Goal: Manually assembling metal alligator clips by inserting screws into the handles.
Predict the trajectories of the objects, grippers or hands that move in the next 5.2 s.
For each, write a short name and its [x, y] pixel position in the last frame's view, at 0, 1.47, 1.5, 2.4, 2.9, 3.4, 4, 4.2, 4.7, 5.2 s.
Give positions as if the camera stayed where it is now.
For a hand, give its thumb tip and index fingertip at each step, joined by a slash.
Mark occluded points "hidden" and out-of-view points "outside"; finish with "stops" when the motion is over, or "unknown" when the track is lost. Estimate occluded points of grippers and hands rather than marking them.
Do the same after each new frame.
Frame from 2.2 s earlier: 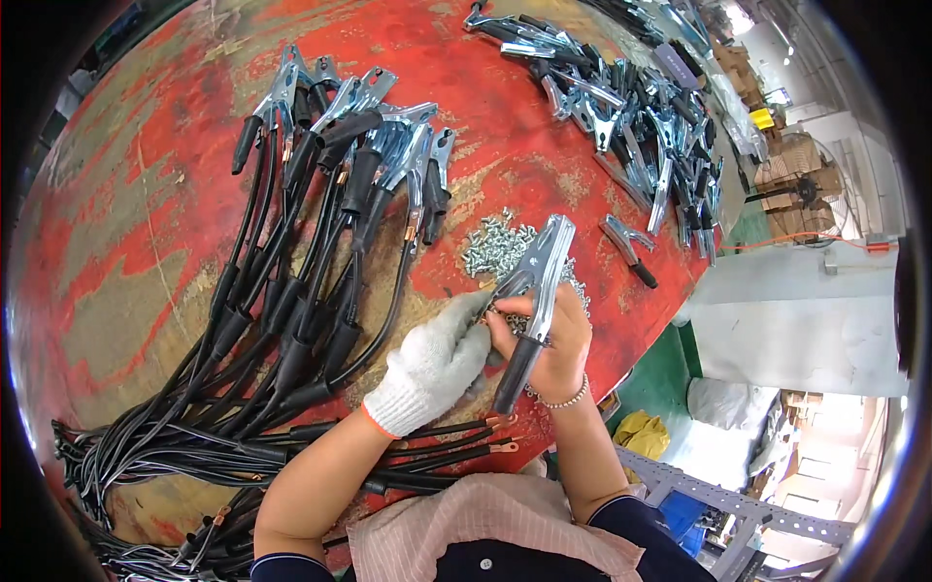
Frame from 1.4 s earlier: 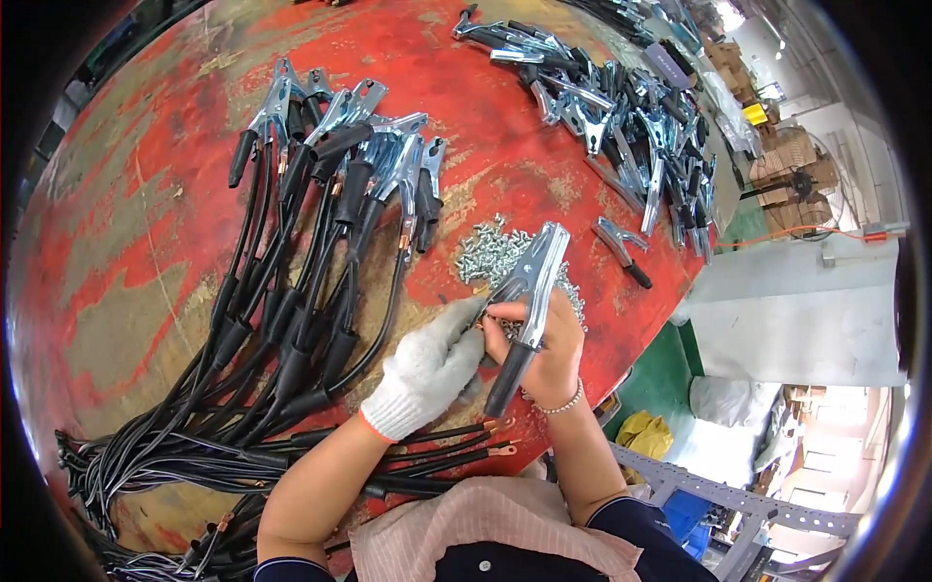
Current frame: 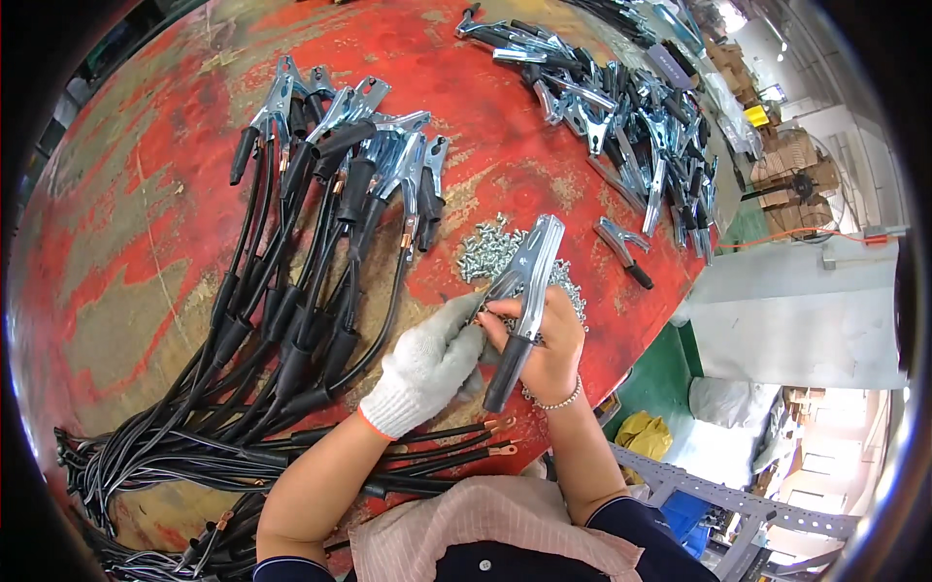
metal alligator clip with black grip: [530, 284] [505, 284] [502, 282] [521, 273] [519, 291] [502, 289] [498, 283] [499, 282] [501, 290] [402, 160]
left hand: [473, 332]/[478, 302] [459, 321]/[465, 297] [460, 321]/[466, 297] [482, 312]/[481, 285] [469, 327]/[479, 295] [460, 324]/[457, 290] [454, 320]/[450, 287] [450, 321]/[455, 293] [454, 322]/[453, 286] [382, 237]/[358, 186]
right hand: [487, 318]/[497, 305] [476, 318]/[484, 302] [477, 316]/[485, 301] [504, 308]/[504, 294] [491, 322]/[499, 312] [488, 333]/[487, 308] [483, 335]/[477, 310] [475, 330]/[478, 311] [488, 334]/[489, 317] [556, 326]/[560, 322]

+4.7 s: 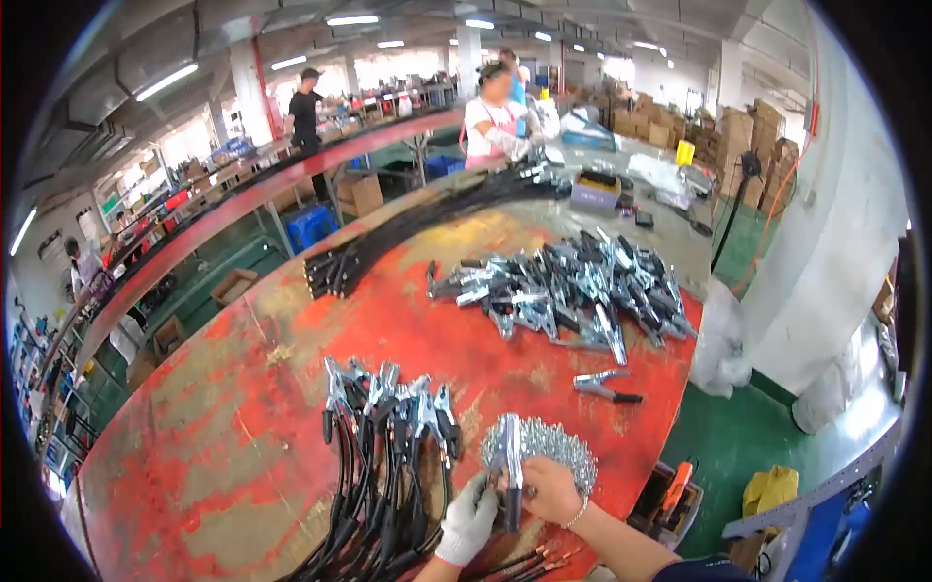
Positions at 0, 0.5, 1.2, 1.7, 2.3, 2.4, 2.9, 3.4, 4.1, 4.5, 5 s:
metal alligator clip with black grip: [510, 460] [421, 407] [435, 408] [415, 392] stops
metal alligator clip with black grip: [600, 384] [600, 384] [591, 381] [643, 395] [620, 463] [622, 462] [576, 467] [560, 482] [562, 488] [560, 489] [470, 448]
black cable with copper lug: hidden [435, 509] [382, 514] [403, 504] stops
left hand: [489, 490]/[484, 469] [427, 454]/[403, 429] [424, 482]/[426, 459] [477, 517]/[480, 505] [489, 534]/[486, 524] [485, 527]/[479, 516] [493, 510]/[496, 500] [512, 521]/[507, 525] [514, 512]/[514, 523] [516, 509]/[516, 511] [473, 474]/[482, 477]
right hand: [514, 489]/[506, 478] [555, 466]/[556, 463] [601, 391]/[600, 367] [655, 392]/[631, 391] [646, 450]/[616, 445] [647, 450]/[620, 442] [586, 471]/[581, 443] [549, 504]/[560, 459] [552, 495]/[554, 464] [555, 488]/[549, 466] [520, 469]/[515, 451]

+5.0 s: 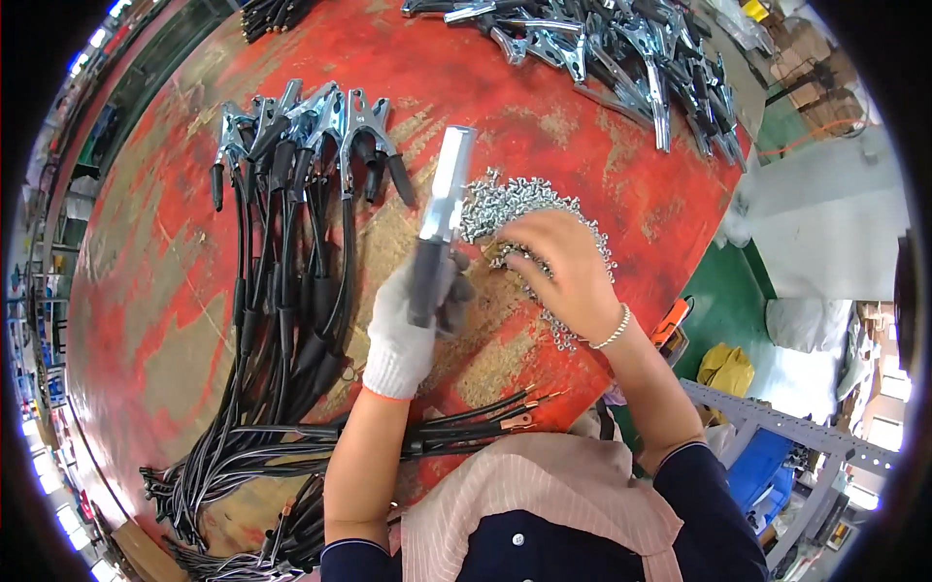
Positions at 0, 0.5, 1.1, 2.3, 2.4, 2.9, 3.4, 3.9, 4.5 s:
metal alligator clip with black grip: [441, 215] [524, 245] [576, 271] [490, 233] [503, 239] [520, 230] stops
left hand: [443, 261]/[457, 264] [480, 286]/[488, 278] [503, 312]/[507, 301] [462, 284]/[476, 259] [471, 285]/[482, 261] stops
right hand: [516, 259]/[511, 229] [517, 261]/[508, 246] [533, 288]/[527, 270] [551, 334]/[553, 325] [546, 327]/[549, 316] [503, 275]/[501, 259] [495, 277]/[490, 258] [491, 276]/[491, 260] [518, 291]/[502, 273]

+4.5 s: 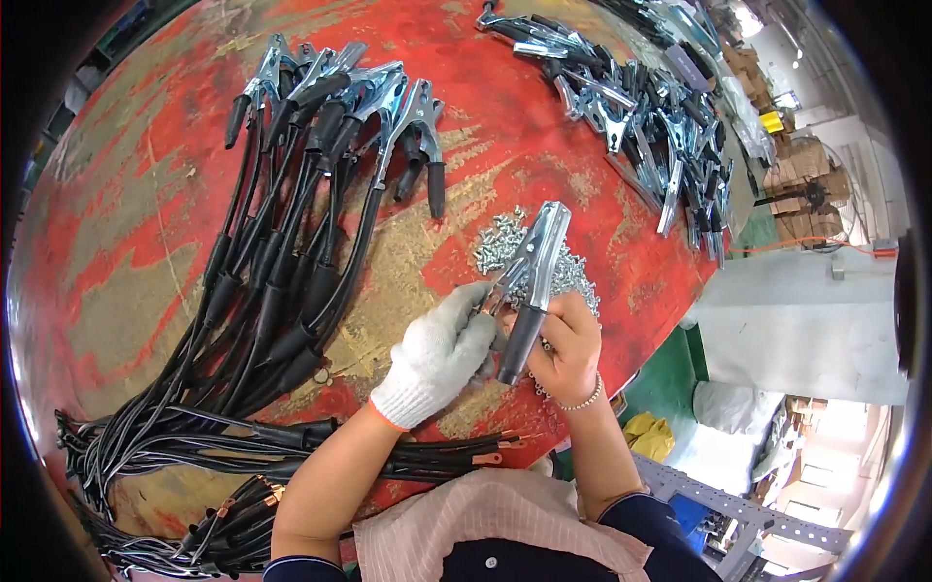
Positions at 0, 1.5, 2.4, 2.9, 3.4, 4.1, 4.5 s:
metal alligator clip with black grip: [534, 271] [435, 163] stops
metal alligator clip with black grip: hidden [702, 290] [620, 341] [583, 379] [594, 397] [578, 393] [537, 319]
black cable with copper lug: [317, 429] [374, 360] stops
black cable with copper lug: hidden [303, 440] [326, 416] [330, 415] [329, 416] [326, 412] [317, 412]
left hand: [485, 321]/[485, 292] [449, 457]/[456, 437] [474, 369]/[469, 363] [488, 398]/[480, 382] [497, 395]/[478, 395] [493, 390]/[477, 389] [494, 339]/[492, 333]
right hand: [519, 332]/[514, 312] [676, 311]/[676, 285] [643, 376]/[631, 337] [602, 377]/[594, 357] [619, 411]/[595, 369] [614, 405]/[588, 366] [590, 337]/[600, 306]

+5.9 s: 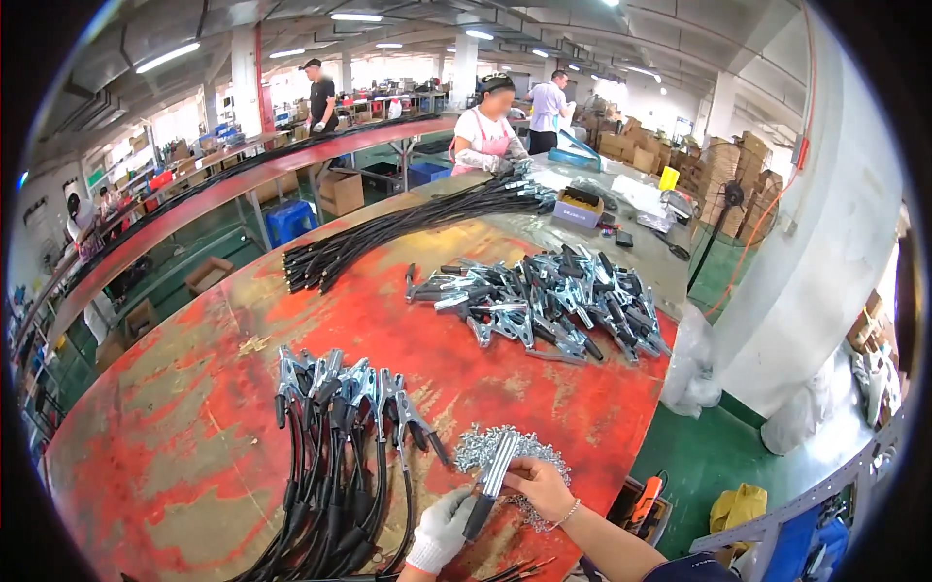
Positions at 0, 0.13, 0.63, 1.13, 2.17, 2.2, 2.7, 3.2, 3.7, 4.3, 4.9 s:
metal alligator clip with black grip: [494, 477] [498, 480] [501, 484] [535, 485] [445, 463] [450, 464] [501, 471] stops
left hand: [470, 501]/[471, 496] [473, 504]/[472, 497] [472, 507]/[474, 497] [489, 512]/[491, 505] [453, 491]/[462, 483] [455, 491]/[463, 484] [475, 503]/[477, 488] stops
right hand: [503, 475]/[496, 472] [498, 478]/[491, 473] [494, 493]/[486, 484] [515, 499]/[509, 487] [536, 526]/[535, 519] [536, 526]/[535, 519] [500, 497]/[500, 485] [488, 494]/[483, 485] [485, 495]/[487, 484] [486, 499]/[485, 485] [499, 506]/[490, 494]

